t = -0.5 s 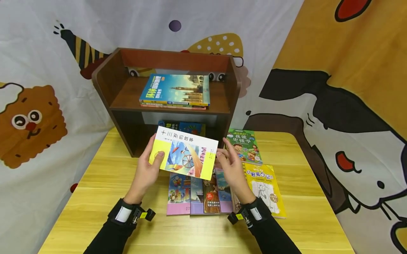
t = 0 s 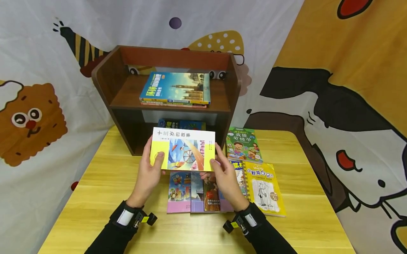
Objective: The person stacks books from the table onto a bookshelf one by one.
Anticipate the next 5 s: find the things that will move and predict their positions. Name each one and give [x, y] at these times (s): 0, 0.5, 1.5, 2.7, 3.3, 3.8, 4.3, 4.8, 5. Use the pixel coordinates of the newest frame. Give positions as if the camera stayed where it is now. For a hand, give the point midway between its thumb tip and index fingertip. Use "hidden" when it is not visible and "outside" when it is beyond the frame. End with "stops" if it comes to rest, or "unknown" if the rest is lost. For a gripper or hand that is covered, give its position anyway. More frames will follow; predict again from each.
yellow and white book: [182, 150] [181, 134] [179, 101] [174, 88] stops
left hand: [158, 144] [152, 127] [152, 100] [148, 98] [148, 98] [144, 101] [160, 130] [170, 169] [172, 177]
right hand: [216, 152] [219, 134] [212, 103] [201, 99] [201, 98] [208, 100] [211, 134] [241, 153] [253, 146]

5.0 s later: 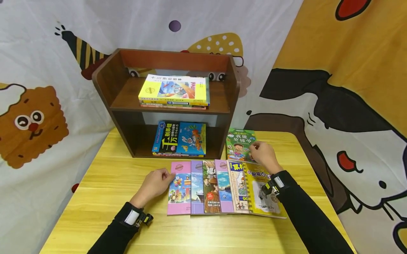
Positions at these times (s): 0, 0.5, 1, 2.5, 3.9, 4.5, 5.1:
green picture book: [242, 145] [242, 146] [243, 145] [257, 141] [188, 148] [181, 148] [179, 147]
left hand: [172, 179] [172, 181] [172, 182] [173, 175] [160, 137] [158, 141] [158, 144]
right hand: [253, 147] [256, 155] [257, 150] [275, 146] [225, 140] [211, 149] [205, 147]

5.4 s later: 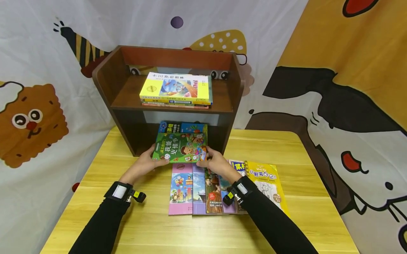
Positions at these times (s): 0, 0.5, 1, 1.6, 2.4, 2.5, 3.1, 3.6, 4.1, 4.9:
green picture book: [181, 147] [178, 145] [181, 141] [183, 139] [184, 139] [187, 138] stops
pink and white book: [181, 188] [181, 188] [181, 188] [181, 188] [181, 188] [181, 188] [181, 188] [181, 188] [184, 187] [171, 178]
left hand: [164, 151] [161, 150] [160, 150] [160, 150] [157, 155] [157, 156] [176, 169] [181, 177] [182, 175] [169, 158]
right hand: [203, 153] [202, 152] [200, 152] [199, 151] [204, 148] [205, 149] [203, 168] [198, 178] stops

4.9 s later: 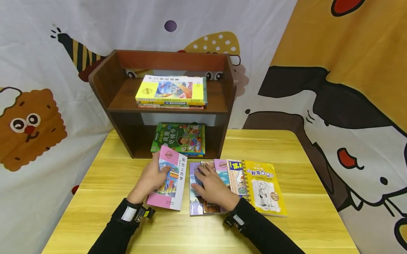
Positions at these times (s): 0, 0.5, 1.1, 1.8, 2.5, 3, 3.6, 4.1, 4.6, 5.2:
pink and white book: [169, 179] [177, 166] [189, 167] [195, 171] [187, 158] [184, 149] [173, 120] [167, 102] [168, 98] [169, 91]
left hand: [166, 159] [168, 147] [177, 149] [177, 151] [166, 145] [159, 142] [145, 108] [144, 89] [147, 99] [148, 98]
right hand: [195, 179] [193, 164] [201, 164] [204, 159] [214, 143] [216, 146] [209, 114] [203, 95] [199, 99] [196, 100]

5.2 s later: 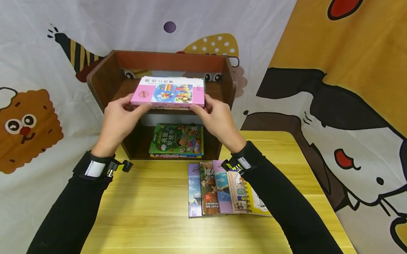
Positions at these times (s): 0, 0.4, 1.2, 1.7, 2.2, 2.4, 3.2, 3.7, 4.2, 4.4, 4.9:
left hand: [147, 99] [147, 98] [148, 97] [140, 97] [162, 139] [171, 155] [188, 180] [193, 182] [195, 178] [197, 177] [186, 170]
right hand: [196, 101] [197, 98] [198, 95] [205, 100] [209, 139] [211, 155] [206, 180] stops

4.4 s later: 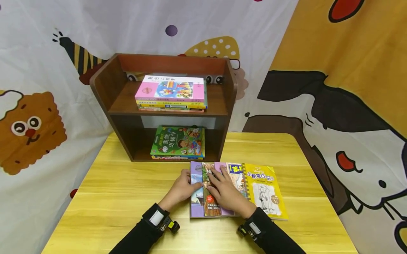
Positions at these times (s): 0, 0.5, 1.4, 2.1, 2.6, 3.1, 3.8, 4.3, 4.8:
purple and white book: [197, 190] [191, 187] [189, 173] [194, 176] [195, 180] [194, 186] [181, 162] [181, 163] [178, 153]
left hand: [198, 179] [188, 172] [180, 159] [184, 164] [176, 154] [180, 162] [161, 153] [161, 156] [161, 147]
right hand: [209, 181] [210, 182] [207, 172] [205, 174] [206, 171] [204, 174] [214, 168] [211, 164] [205, 150]

